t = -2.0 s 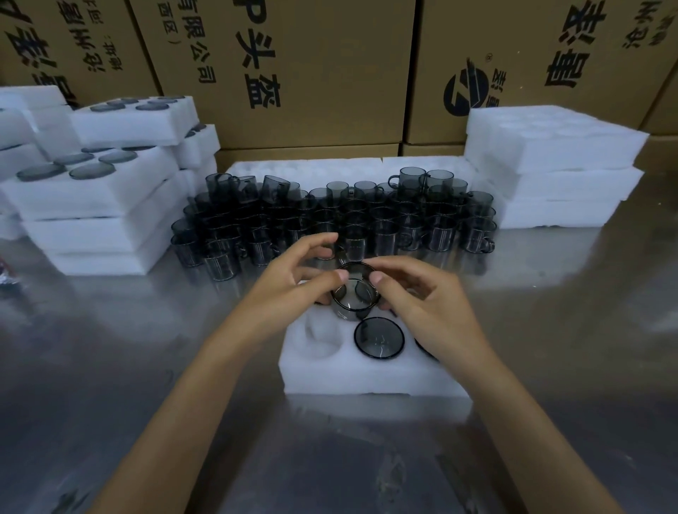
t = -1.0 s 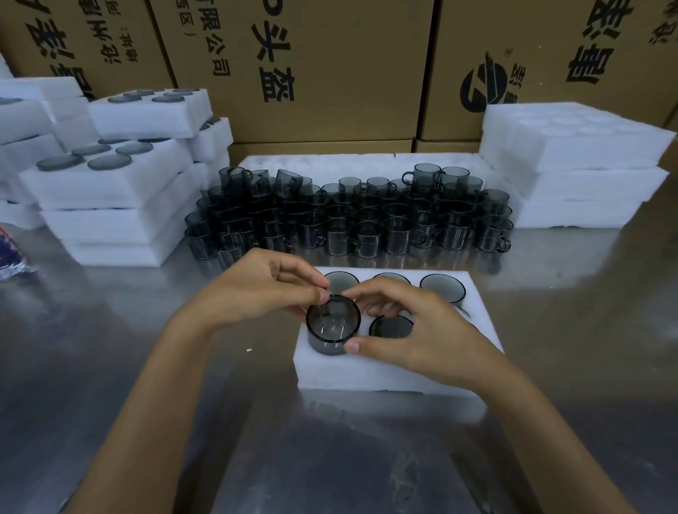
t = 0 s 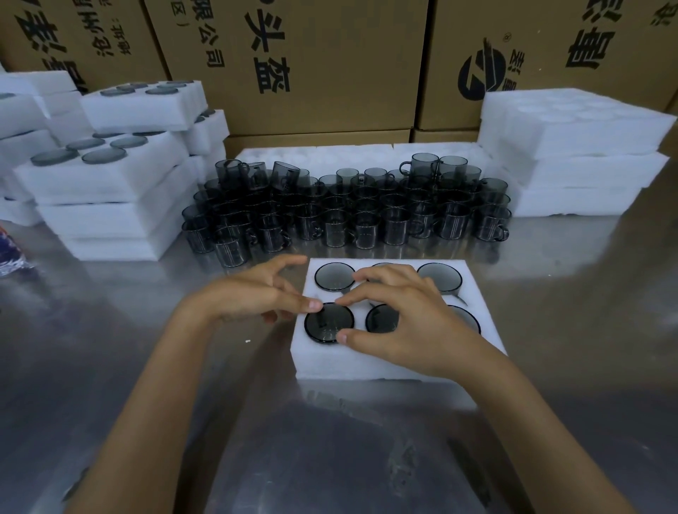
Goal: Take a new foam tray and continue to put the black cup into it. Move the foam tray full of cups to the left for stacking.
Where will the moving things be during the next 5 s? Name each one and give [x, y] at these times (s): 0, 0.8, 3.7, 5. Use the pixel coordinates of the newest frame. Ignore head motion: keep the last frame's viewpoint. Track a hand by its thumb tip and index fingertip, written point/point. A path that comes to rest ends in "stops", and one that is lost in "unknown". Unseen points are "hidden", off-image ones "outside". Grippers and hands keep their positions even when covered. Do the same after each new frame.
white foam tray: [394, 322] [383, 313] [138, 122] [138, 122]
white foam tray: [593, 127] [593, 127] [593, 127] [574, 115]
black glass cup: [328, 323] [320, 299] hidden hidden
left hand: [322, 309]/[315, 263] [323, 297]/[334, 265] [316, 246]/[308, 269] [389, 239]/[384, 259]
right hand: [338, 335]/[335, 305] [454, 249]/[442, 275] [294, 152]/[274, 166] [539, 139]/[556, 122]

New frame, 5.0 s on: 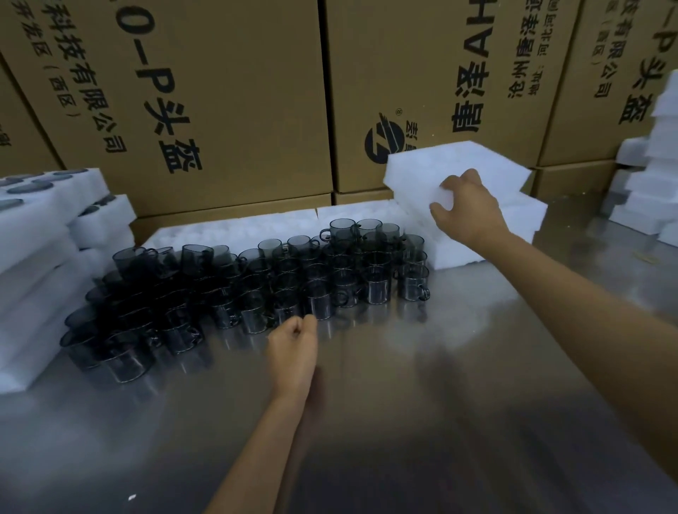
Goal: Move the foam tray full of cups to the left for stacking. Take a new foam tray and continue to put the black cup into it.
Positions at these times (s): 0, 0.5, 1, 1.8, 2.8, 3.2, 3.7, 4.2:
white foam tray: [458, 182] [358, 338] [345, 400] [351, 424] stops
black glass cup: [369, 232] [369, 232] [369, 232] [374, 232] [308, 341] [297, 350] [276, 361] [280, 367]
left hand: [310, 319]/[306, 344] [286, 319]/[302, 323] [268, 355]/[274, 324] [273, 343]/[283, 328] [272, 372]/[290, 365] [299, 378]/[272, 358] [295, 381]/[272, 329] [292, 388]/[277, 329]
right hand: [436, 203]/[448, 186] [288, 400]/[311, 374] [345, 298]/[340, 288] [379, 239]/[375, 236] [295, 359]/[306, 303] [309, 365]/[301, 323] [305, 355]/[276, 342] [298, 360]/[289, 351]

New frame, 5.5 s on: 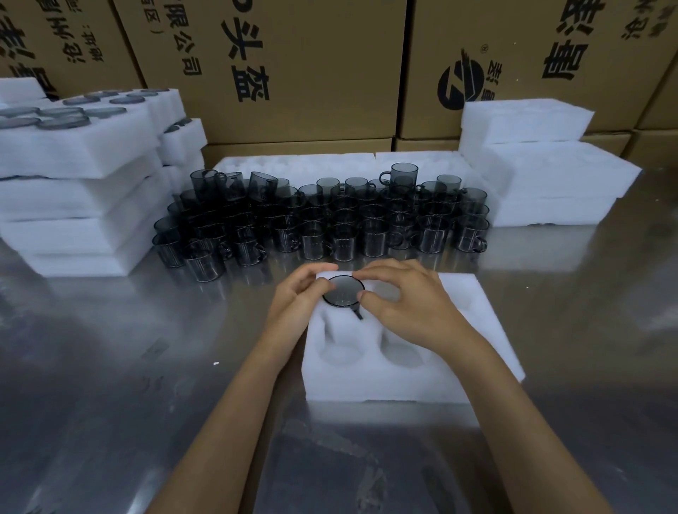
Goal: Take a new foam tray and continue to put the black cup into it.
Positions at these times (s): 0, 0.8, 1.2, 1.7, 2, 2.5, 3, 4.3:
black glass cup: [404, 177] [404, 177] [395, 177] [380, 214] [394, 253] [416, 266] [409, 276] [401, 292]
left hand: [333, 284]/[343, 269] [322, 251]/[336, 270] [324, 243]/[339, 267] [325, 245]/[335, 215] [380, 285]/[387, 218] [428, 299]/[400, 250] [412, 295]/[393, 251] [387, 290]/[383, 265]
right hand: [359, 288]/[350, 269] [408, 189]/[417, 161] [395, 186]/[402, 182] [393, 246]/[398, 234] [398, 285]/[405, 225] [431, 288]/[419, 241] [437, 277]/[418, 259] [445, 285]/[432, 270]

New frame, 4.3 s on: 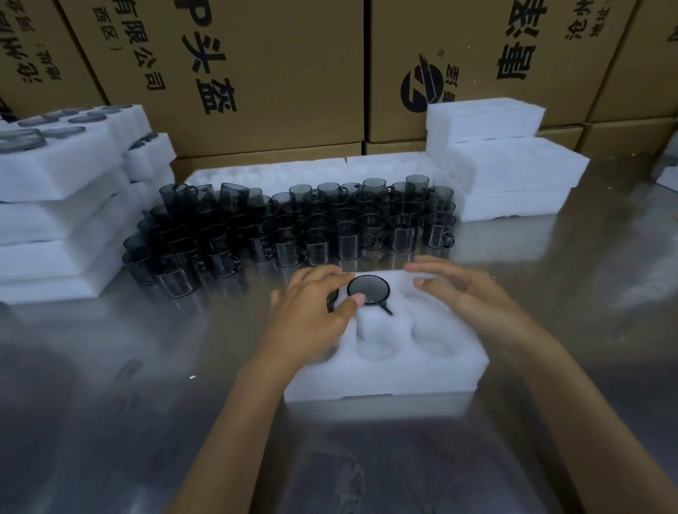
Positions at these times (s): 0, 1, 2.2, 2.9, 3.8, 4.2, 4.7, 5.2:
black glass cup: [368, 291] [340, 295] stops
black glass cup: [234, 198] [236, 197] [371, 255] [364, 261] [386, 277] [389, 277] [387, 285] [385, 290]
left hand: [358, 290]/[354, 267] [235, 206]/[235, 194] [372, 284]/[359, 232] [361, 292]/[357, 235] [382, 291]/[371, 247] [384, 288]/[370, 246] [372, 278]/[369, 256] [372, 287]/[367, 269]
right hand: [412, 281]/[399, 267] [435, 261]/[421, 261] [405, 246]/[406, 265] [389, 261]/[398, 276] [410, 280]/[413, 295] [414, 276]/[415, 287] [401, 276]/[392, 261] [396, 292]/[389, 275]

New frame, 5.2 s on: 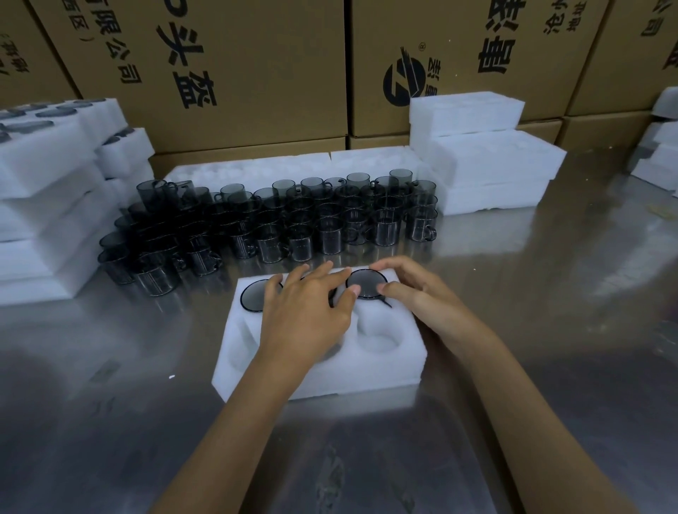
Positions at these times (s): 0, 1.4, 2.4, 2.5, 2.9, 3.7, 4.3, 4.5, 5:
black glass cup: [184, 195] [198, 183] [303, 261] [310, 263] [300, 258] [301, 257] [289, 272] [283, 296] [234, 322]
left hand: [353, 281]/[349, 264] [193, 203]/[197, 196] [309, 290]/[293, 226] [309, 288]/[295, 230] [300, 288]/[299, 224] [306, 259]/[288, 231] [272, 251]/[276, 243] [275, 297]/[289, 265] [261, 344]/[235, 302]
right hand: [377, 285]/[370, 268] [414, 246]/[402, 260] [338, 265]/[333, 262] [341, 272]/[337, 267] [328, 279]/[330, 276] [337, 256]/[332, 264] [320, 281]/[317, 290] [317, 276]/[310, 276] [249, 316]/[250, 304]

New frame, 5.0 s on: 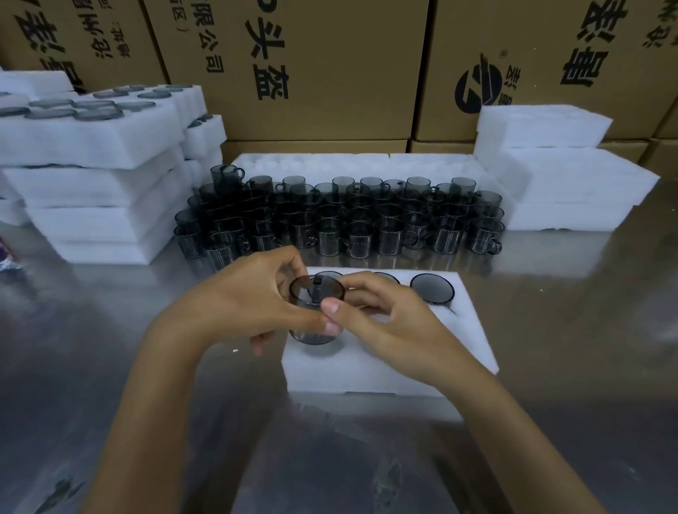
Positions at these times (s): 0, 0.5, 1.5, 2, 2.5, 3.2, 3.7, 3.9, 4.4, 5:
black glass cup: [316, 307] [321, 327] [332, 340] stops
black glass cup: [265, 237] [265, 237] [265, 237] [265, 237] [271, 248] [383, 240] [411, 244] [409, 266] [395, 294] [391, 330]
left hand: [341, 332]/[312, 289] [312, 308]/[296, 309] [267, 265]/[269, 266] [268, 263]/[256, 223] [276, 255]/[272, 249] [374, 269]/[369, 213] [403, 276]/[377, 226] [392, 295]/[412, 224] [412, 335]/[389, 248] [384, 349]/[382, 305]
right hand: [326, 304]/[324, 292] [339, 327]/[320, 288] [441, 267]/[437, 252] [438, 272]/[433, 265] [436, 270]/[432, 265] [393, 266]/[399, 248] [421, 247]/[428, 243] [420, 256]/[421, 246] [403, 279]/[393, 267] [384, 301]/[376, 305]

